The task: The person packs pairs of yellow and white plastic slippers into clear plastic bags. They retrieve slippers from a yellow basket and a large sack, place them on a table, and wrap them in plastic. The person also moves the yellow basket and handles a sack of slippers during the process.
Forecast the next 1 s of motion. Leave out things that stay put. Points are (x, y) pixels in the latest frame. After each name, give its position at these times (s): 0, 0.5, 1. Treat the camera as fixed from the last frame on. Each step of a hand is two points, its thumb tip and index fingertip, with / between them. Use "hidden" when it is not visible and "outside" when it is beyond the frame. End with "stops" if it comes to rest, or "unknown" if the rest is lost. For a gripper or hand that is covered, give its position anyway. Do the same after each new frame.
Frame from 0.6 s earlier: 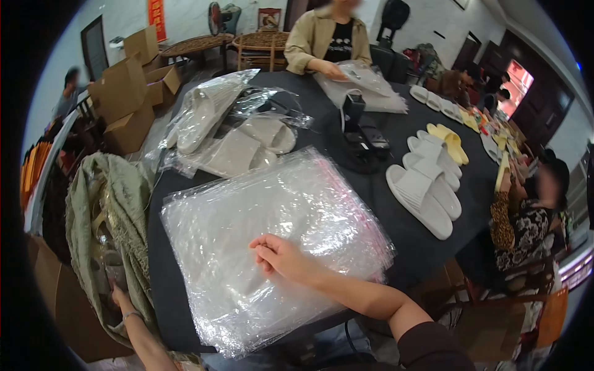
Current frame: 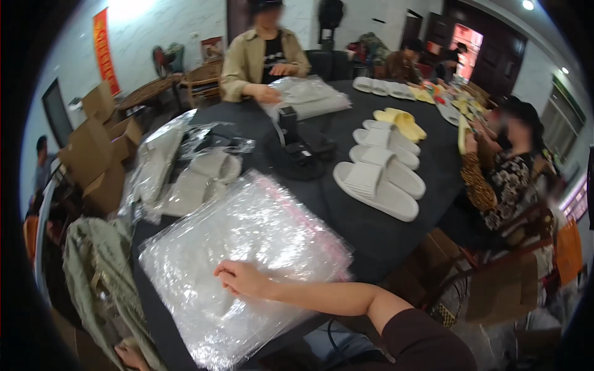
pair of yellow slippers in a clear plastic bag: (118, 330) (112, 342) (83, 275)
left hand: (121, 342)/(121, 346) (91, 339)/(93, 344) unknown
right hand: (219, 275)/(215, 276) (224, 272)/(219, 273) (220, 281)/(216, 257)

